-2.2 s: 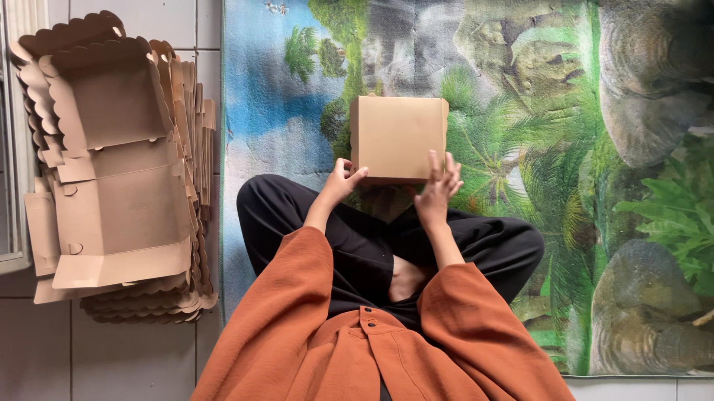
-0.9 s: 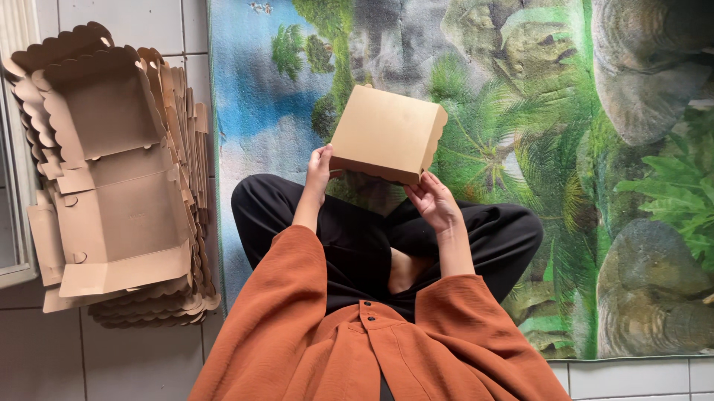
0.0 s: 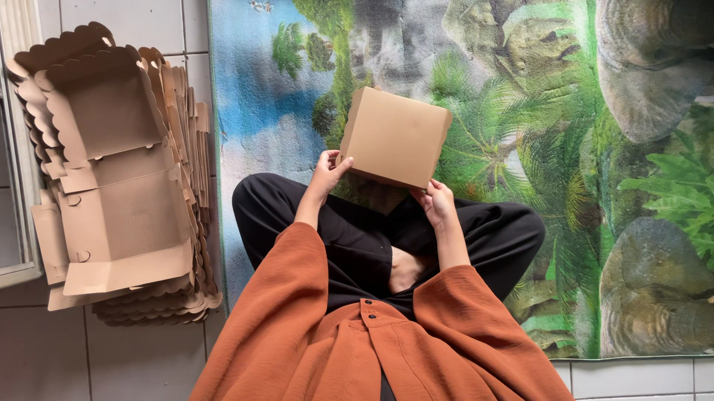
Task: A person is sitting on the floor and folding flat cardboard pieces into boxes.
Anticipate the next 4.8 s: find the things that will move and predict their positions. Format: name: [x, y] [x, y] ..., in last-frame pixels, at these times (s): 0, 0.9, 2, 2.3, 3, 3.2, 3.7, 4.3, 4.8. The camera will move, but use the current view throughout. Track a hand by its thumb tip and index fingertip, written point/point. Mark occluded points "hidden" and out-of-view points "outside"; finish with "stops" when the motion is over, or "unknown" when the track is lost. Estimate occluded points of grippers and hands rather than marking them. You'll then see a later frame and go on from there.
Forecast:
left hand: [353, 159]/[339, 152] [352, 156]/[339, 152] [381, 176]/[370, 179] [386, 178]/[372, 182] [357, 167]/[358, 168] [351, 164]/[350, 164] [354, 169]/[352, 169] [379, 181]/[349, 148] [360, 184]/[350, 145]
right hand: [426, 178]/[426, 176] [425, 173]/[424, 170] [393, 169]/[401, 170] [391, 171]/[404, 172] [388, 165]/[397, 166] [382, 164]/[391, 167] [397, 170]/[417, 170] [430, 156]/[439, 135] [428, 158]/[435, 132]

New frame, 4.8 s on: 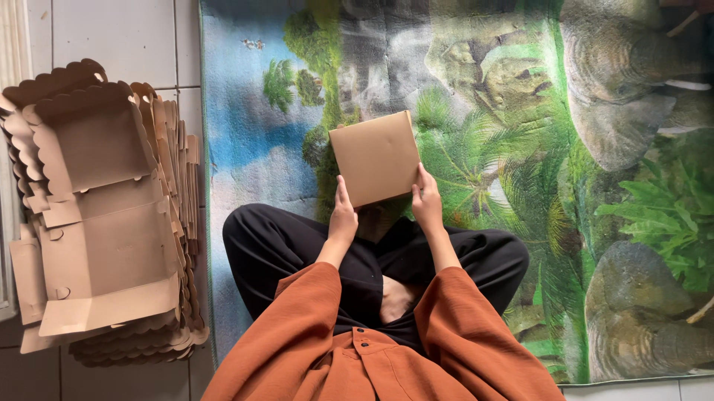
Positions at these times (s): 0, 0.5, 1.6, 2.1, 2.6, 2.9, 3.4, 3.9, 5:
folded brown cardboard box: [376, 159] [383, 168] [376, 159] [384, 170] [374, 166] [375, 166] [380, 162] [378, 174] [379, 167]
left hand: [349, 213]/[340, 176] [339, 213]/[340, 172] [342, 189]/[330, 185] [339, 188]/[337, 188] [321, 182]/[324, 189] [329, 184]/[324, 185] [329, 181]/[334, 184] [329, 216]/[317, 186] [320, 204]/[321, 184]
right hand: [415, 187]/[421, 162] [421, 211]/[420, 190] [408, 222]/[413, 195] [388, 220]/[395, 198] [378, 223]/[387, 205] [401, 204]/[407, 204] [419, 206]/[425, 207] [442, 209]/[447, 197] [439, 177]/[464, 153]

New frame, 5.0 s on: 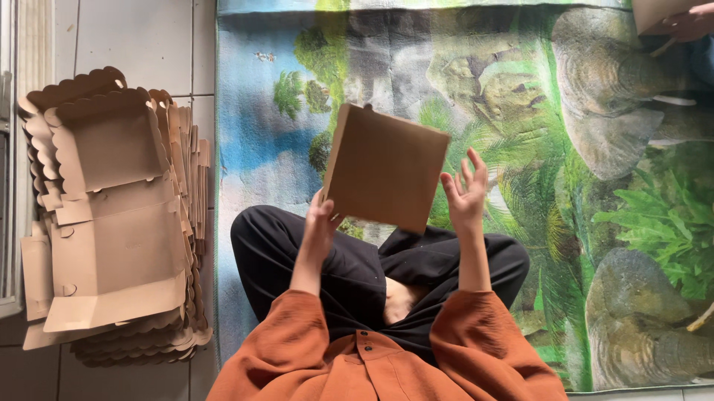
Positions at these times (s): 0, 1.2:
left hand: [330, 201]/[330, 184] [342, 195]/[347, 201]
right hand: [443, 175]/[467, 153] [421, 205]/[437, 193]

